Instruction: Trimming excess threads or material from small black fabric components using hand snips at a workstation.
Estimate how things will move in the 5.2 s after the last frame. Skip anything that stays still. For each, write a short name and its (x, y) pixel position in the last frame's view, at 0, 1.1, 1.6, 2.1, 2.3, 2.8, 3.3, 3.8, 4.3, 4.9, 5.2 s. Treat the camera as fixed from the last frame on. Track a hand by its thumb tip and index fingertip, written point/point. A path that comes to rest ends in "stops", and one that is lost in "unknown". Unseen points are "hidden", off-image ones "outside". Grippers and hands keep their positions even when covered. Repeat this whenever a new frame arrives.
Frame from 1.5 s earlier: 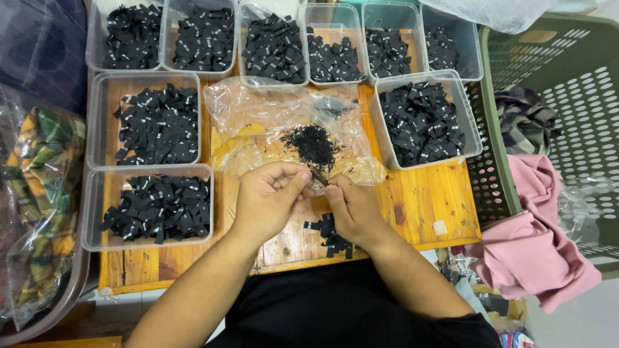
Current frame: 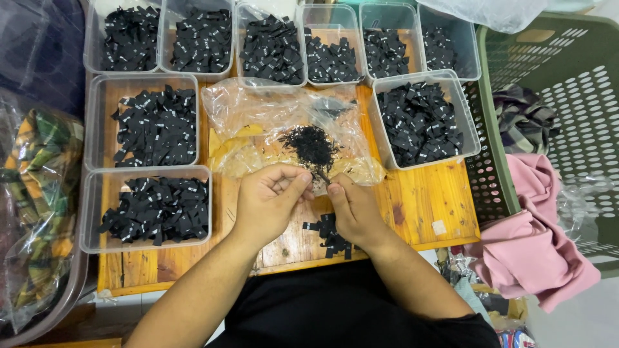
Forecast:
pink thread snips with black blades: (326, 184) (352, 180) (347, 185) (347, 188) (349, 187) (351, 184) (362, 189) (355, 184) (349, 189) (348, 188) (326, 178)
left hand: (307, 177)/(312, 175) (287, 172)/(312, 167) (306, 180)/(309, 173) (174, 160)/(177, 150) (167, 156)/(171, 146) (314, 215)/(311, 197) (362, 207)/(359, 200) (351, 200)/(351, 194) (350, 203)/(352, 193) (349, 203)/(344, 187) (339, 189)/(331, 176)
right hand: (336, 184)/(329, 198) (363, 184)/(342, 192) (337, 189)/(340, 184) (337, 188)/(330, 191) (338, 187)/(330, 188) (349, 179)/(328, 198) (377, 196)/(342, 176) (367, 170)/(372, 179) (362, 178)/(364, 188) (361, 191)/(351, 172) (329, 195)/(333, 168)

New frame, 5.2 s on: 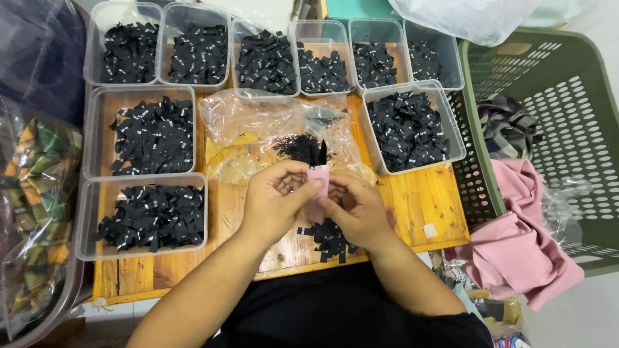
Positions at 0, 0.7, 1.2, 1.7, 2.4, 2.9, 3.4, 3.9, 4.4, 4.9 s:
pink thread snips with black blades: (318, 181) (335, 196) (371, 192) (397, 183) (379, 182) (371, 188) (361, 189) (363, 189) (341, 192) (332, 186)
left hand: (330, 191)/(323, 179) (337, 206)/(331, 195) (335, 198)/(342, 180) (342, 218)/(338, 203) (340, 226)/(342, 221) (340, 229)/(344, 222) (338, 222)/(343, 215) (323, 193)/(331, 189) (319, 180)/(328, 175) (322, 182)/(323, 184)
right hand: (321, 197)/(324, 171) (336, 213)/(319, 169) (354, 198)/(341, 173) (408, 185)/(384, 185) (393, 173)/(364, 179) (387, 180)/(356, 182) (367, 181)/(343, 187) (363, 188)/(347, 188) (348, 188)/(332, 188) (330, 189)/(323, 203)

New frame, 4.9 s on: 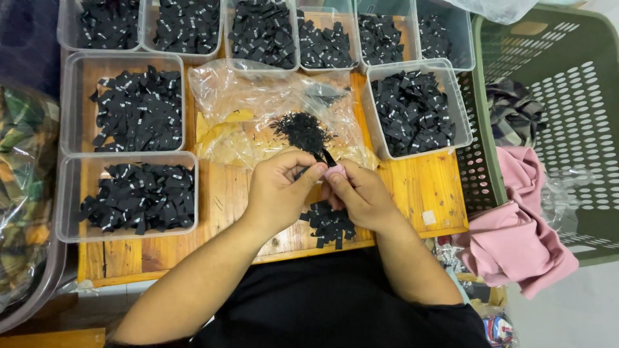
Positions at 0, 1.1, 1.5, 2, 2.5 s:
left hand: (324, 167)/(325, 168) (315, 158)/(313, 163) (314, 158)/(311, 164) (314, 161)/(314, 170) (334, 183)/(326, 179)
right hand: (331, 174)/(324, 189) (321, 178)/(330, 165) (319, 181)/(331, 156) (324, 181)/(325, 172) (328, 188)/(332, 178)

